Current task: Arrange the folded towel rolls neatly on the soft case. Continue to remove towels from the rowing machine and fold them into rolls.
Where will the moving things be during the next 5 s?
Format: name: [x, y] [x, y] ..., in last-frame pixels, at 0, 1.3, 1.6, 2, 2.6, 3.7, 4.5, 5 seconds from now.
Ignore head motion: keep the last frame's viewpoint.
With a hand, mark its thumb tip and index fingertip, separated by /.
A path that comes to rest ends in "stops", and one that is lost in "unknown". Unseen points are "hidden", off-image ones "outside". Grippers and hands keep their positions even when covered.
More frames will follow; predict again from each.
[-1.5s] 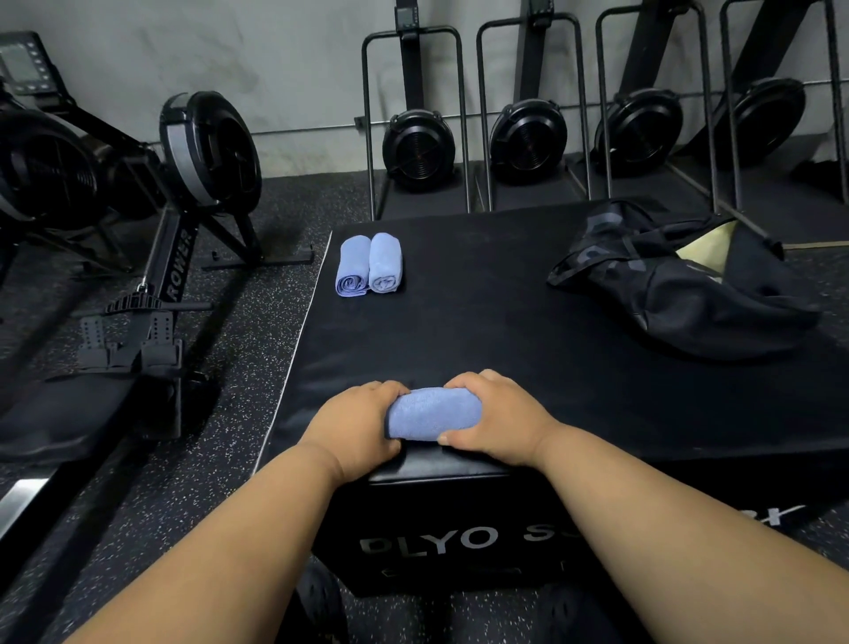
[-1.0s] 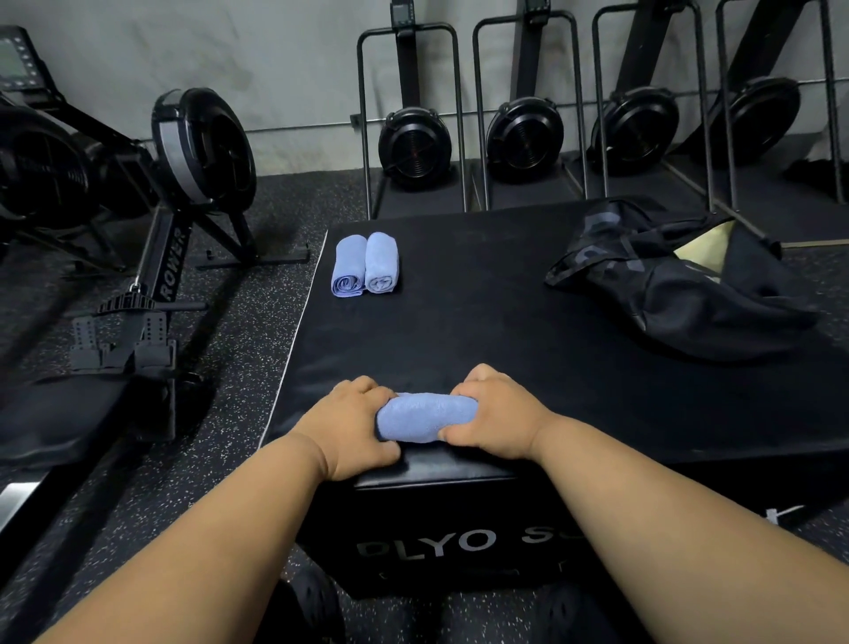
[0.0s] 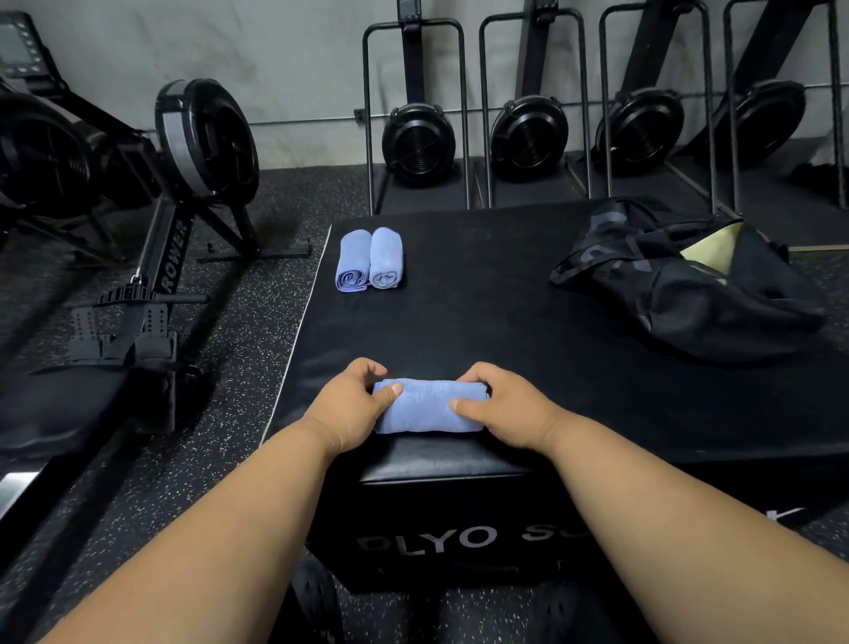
rolled light blue towel: [428, 406] [426, 254] [414, 250] [412, 252] [413, 260] stops
left hand: [397, 386]/[383, 376] [352, 347]/[346, 344] [352, 347]/[347, 345] [352, 344]/[348, 344] [353, 346]/[347, 344] outside outside outside
right hand: [454, 404]/[459, 395] [432, 256]/[439, 258] [415, 249]/[427, 254] [418, 251]/[424, 258] [418, 285]/[433, 283] outside outside outside

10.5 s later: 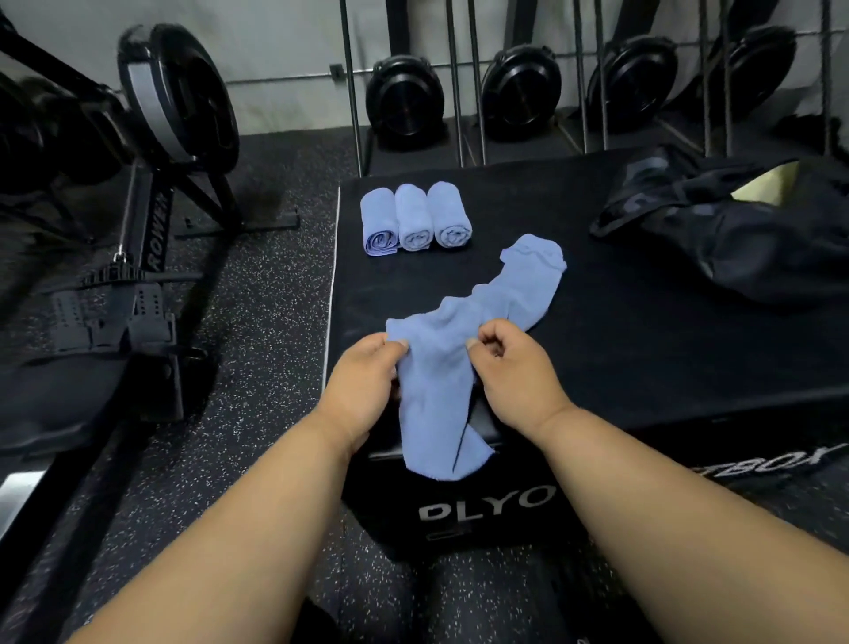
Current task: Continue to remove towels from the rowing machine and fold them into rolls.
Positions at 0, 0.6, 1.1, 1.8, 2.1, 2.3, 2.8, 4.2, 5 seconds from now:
loose light blue towel: [451, 345] [444, 368] [442, 357] [453, 358] [462, 362] [463, 365] [500, 193] [476, 360] [482, 272]
left hand: [404, 349]/[406, 366] [377, 375]/[386, 388] [400, 418]/[398, 351] [409, 371]/[395, 357] [425, 387]/[432, 362] [405, 381]/[435, 312] [384, 238]/[416, 28] [413, 385]/[401, 373] [411, 215]/[399, 241]
right hand: [473, 343]/[483, 357] [473, 362]/[472, 379] [470, 366]/[462, 374] [485, 366]/[461, 344] [465, 411]/[461, 339] [486, 374]/[480, 314] [589, 122]/[588, 29] [537, 367]/[546, 341] [626, 228]/[646, 241]

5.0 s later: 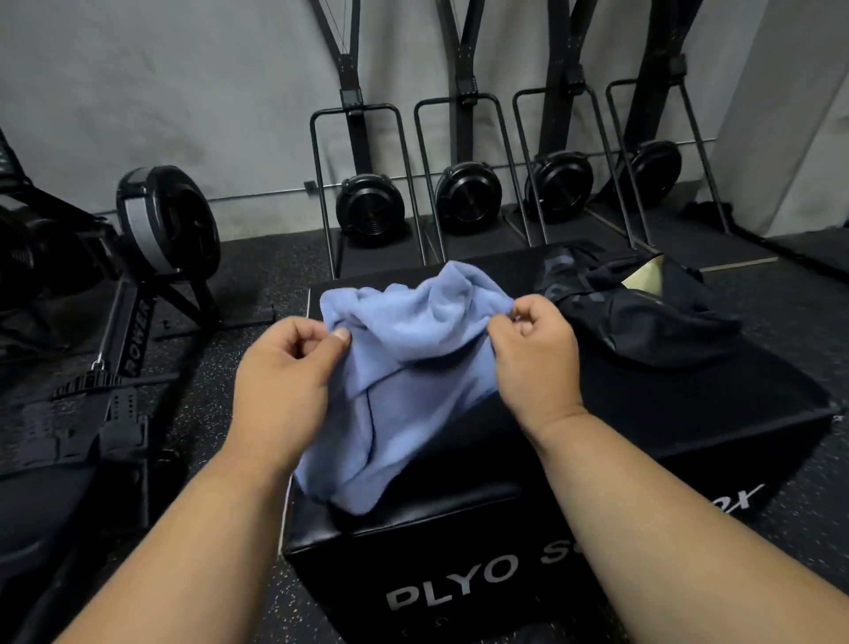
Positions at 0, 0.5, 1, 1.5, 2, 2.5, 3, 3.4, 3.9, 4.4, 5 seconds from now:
loose light blue towel: [401, 368] [416, 444] [411, 447] [410, 447] [429, 450] [432, 457] [421, 461] [422, 462] [443, 450] [448, 450] [427, 472]
left hand: [345, 333]/[338, 351] [367, 452]/[358, 432] [351, 443]/[356, 441] [356, 436]/[355, 424] [437, 453]/[397, 391] [403, 413]/[412, 407] [430, 513]/[399, 458] [397, 492]/[410, 484] [436, 517]/[428, 466] [410, 489]/[425, 446] [370, 483]/[349, 469]
right hand: [501, 328]/[512, 338] [469, 439]/[470, 408] [449, 419]/[455, 394] [441, 382]/[448, 395] [477, 411]/[455, 414] [462, 469]/[476, 485] [477, 496]/[471, 492] [449, 502]/[463, 482] [502, 442]/[494, 425] [514, 478]/[499, 459] [517, 487]/[501, 470]

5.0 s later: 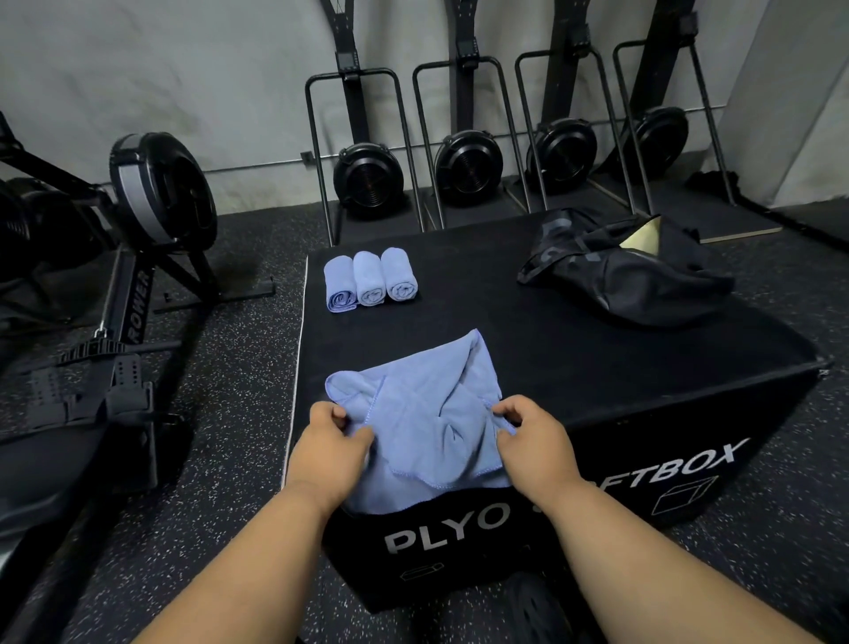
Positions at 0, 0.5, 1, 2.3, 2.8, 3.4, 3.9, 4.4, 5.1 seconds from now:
loose light blue towel: [422, 420] [420, 423] [422, 424] [403, 409] [406, 414] [404, 422] [406, 425] [411, 429] [412, 438]
left hand: [367, 430]/[346, 417] [359, 427]/[349, 417] [360, 422]/[350, 447] [320, 405]/[311, 413] [334, 432]/[318, 461] [326, 465]/[322, 492] [333, 498]/[331, 511] [325, 491]/[319, 495] [315, 489]/[313, 477]
right hand: [508, 434]/[493, 417] [503, 429]/[492, 416] [508, 440]/[501, 419] [490, 404]/[504, 412] [481, 417]/[492, 413] [473, 429]/[479, 443] [468, 458]/[483, 455] [489, 470]/[481, 466] [494, 454]/[524, 454]

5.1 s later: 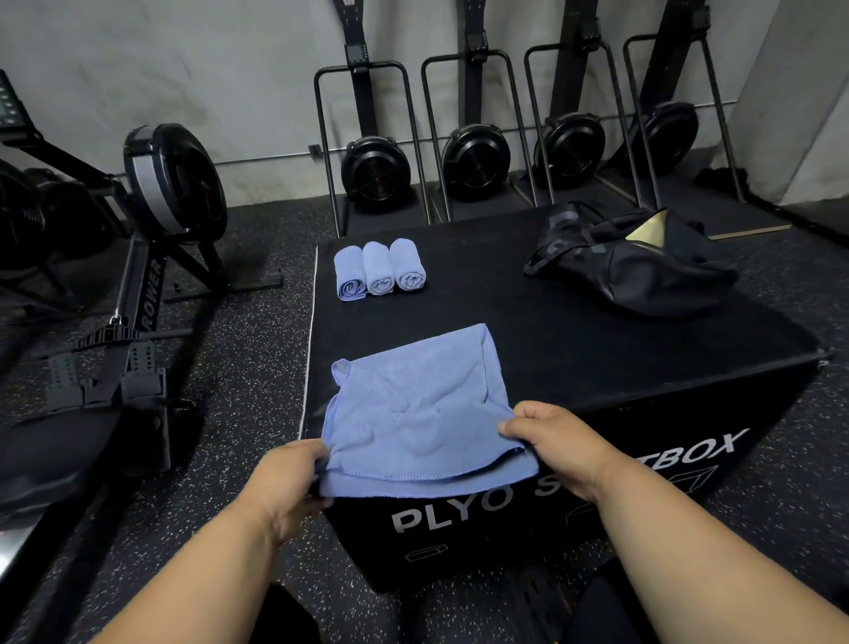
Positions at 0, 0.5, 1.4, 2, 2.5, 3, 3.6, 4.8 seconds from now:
left hand: [328, 463]/[327, 451] [322, 427]/[326, 420] [315, 446]/[311, 436] [313, 458]/[324, 444] [310, 472]/[303, 459] [318, 477]/[309, 477] [329, 491]/[327, 493] [313, 482]/[313, 466]
right hand: [500, 433]/[528, 432] [496, 446]/[516, 442] [484, 465]/[496, 458] [489, 472]/[482, 466] [489, 480]/[500, 463] [486, 494]/[486, 493] [494, 503]/[487, 494] [498, 456]/[493, 450]

